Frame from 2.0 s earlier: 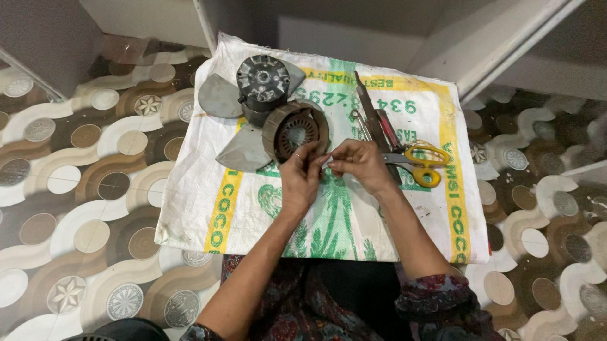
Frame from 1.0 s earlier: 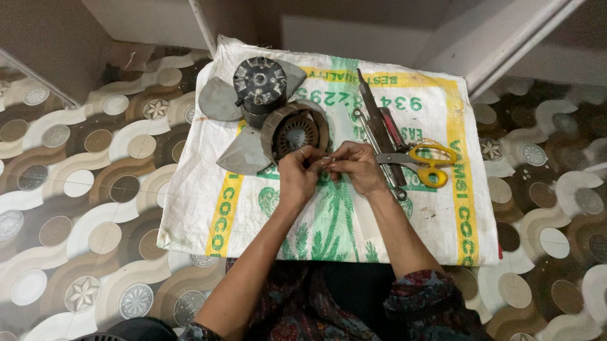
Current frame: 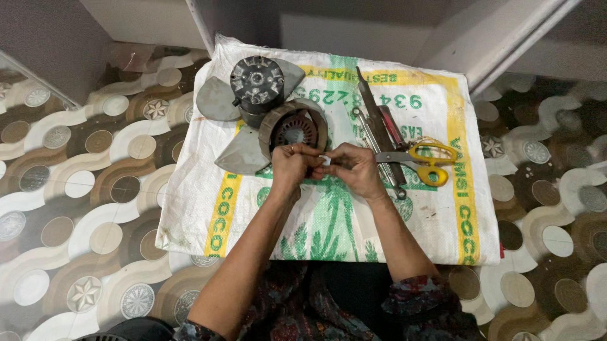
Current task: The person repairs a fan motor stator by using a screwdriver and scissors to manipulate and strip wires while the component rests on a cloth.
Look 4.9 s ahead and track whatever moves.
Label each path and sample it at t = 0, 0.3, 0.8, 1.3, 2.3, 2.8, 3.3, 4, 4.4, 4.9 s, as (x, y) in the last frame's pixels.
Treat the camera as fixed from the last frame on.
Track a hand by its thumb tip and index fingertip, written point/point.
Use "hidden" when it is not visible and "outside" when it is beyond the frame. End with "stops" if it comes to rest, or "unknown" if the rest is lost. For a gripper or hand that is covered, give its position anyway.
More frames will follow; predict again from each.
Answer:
round brown motor stator housing: (293, 133) (293, 133) (293, 133) (293, 133) (299, 146) (303, 147) stops
left hand: (315, 158)/(320, 154) (321, 159)/(323, 155) (320, 151)/(323, 151) (320, 155)/(324, 153) (314, 114)/(306, 117) (326, 107)/(320, 111) (329, 113)/(324, 116) (334, 111)/(327, 116) (335, 112)/(328, 113) (332, 109)/(325, 111)
right hand: (327, 168)/(327, 159) (329, 165)/(330, 161) (324, 167)/(326, 158) (326, 162)/(327, 160) (323, 153)/(320, 148) (328, 153)/(319, 146) (324, 157)/(322, 150) (328, 160)/(320, 156) stops

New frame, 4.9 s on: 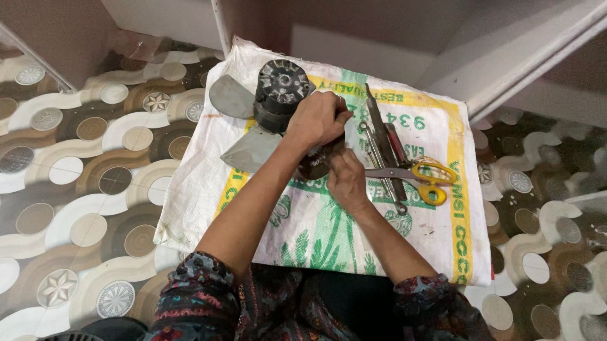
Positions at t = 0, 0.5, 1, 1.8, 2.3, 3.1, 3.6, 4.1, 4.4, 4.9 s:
left hand: (349, 113)/(341, 115) (355, 119)/(346, 119) (348, 114)/(344, 114) (351, 118)/(346, 117) (351, 119)/(346, 117) (351, 124)/(348, 123) (354, 125)/(349, 123) stops

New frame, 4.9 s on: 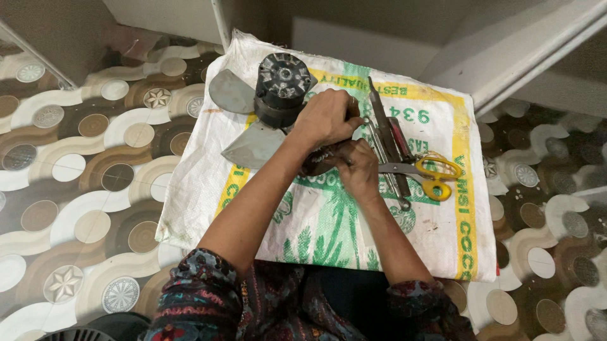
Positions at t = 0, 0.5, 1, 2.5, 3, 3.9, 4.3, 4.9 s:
right hand: (330, 158)/(336, 156) (331, 160)/(335, 148) (344, 158)/(340, 152) (328, 154)/(347, 131) (328, 153)/(337, 140) (332, 152)/(336, 143) stops

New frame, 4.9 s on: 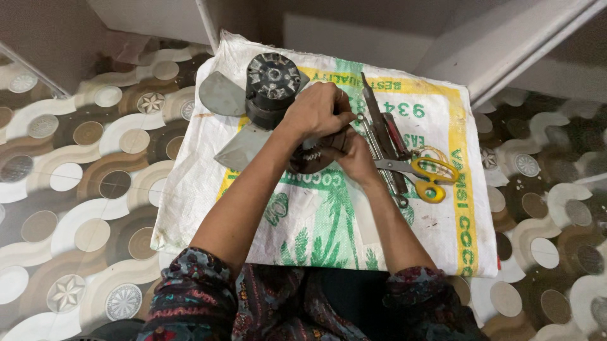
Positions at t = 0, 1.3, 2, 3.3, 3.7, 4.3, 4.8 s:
round brown motor stator housing: (314, 143) (311, 141) (311, 134) (300, 132) stops
left hand: (350, 118)/(343, 114) (347, 116)/(343, 112) (287, 130)/(280, 115) (303, 152)/(255, 122) (301, 150)/(259, 123) stops
right hand: (324, 152)/(328, 139) (323, 150)/(330, 137) (331, 133)/(329, 127) (321, 148)/(320, 143) (329, 148)/(321, 141) (328, 146)/(322, 144) (324, 147)/(319, 145)

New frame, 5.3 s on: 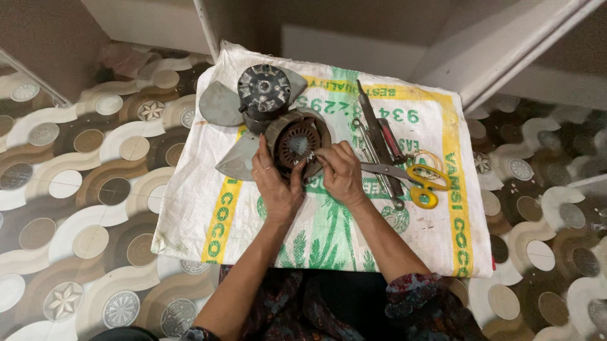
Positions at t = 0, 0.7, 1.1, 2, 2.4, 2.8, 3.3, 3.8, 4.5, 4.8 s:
round brown motor stator housing: (298, 143) (313, 147) (306, 147) (300, 141) stops
left hand: (300, 163)/(260, 137) (307, 134)/(304, 115) (289, 137)/(290, 116) (316, 177)/(317, 149) (316, 180)/(319, 155) (313, 179)/(317, 151) (316, 176)/(317, 151) (327, 167)/(321, 150) (331, 159)/(334, 159) (331, 159)/(333, 161)
right hand: (325, 158)/(320, 156) (350, 139)/(345, 135) (338, 142)/(336, 132) (324, 186)/(331, 163) (335, 175)/(327, 159) (330, 176)/(328, 167) (330, 170)/(336, 166) (335, 162)/(334, 153) (337, 162)/(337, 158) (338, 163)/(338, 158)

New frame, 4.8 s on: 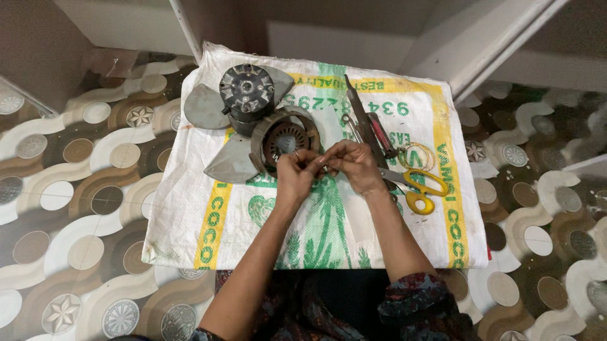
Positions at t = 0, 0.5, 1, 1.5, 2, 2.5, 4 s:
small white insulation paper piece: (324, 167) (323, 168) (321, 168) (325, 164) (329, 160) (330, 154) (326, 163)
right hand: (330, 161)/(329, 156) (329, 164)/(329, 160) (329, 166)/(329, 162) (330, 163)/(329, 161) (331, 150)/(330, 154) (335, 149)/(332, 153) (330, 167)/(333, 165)

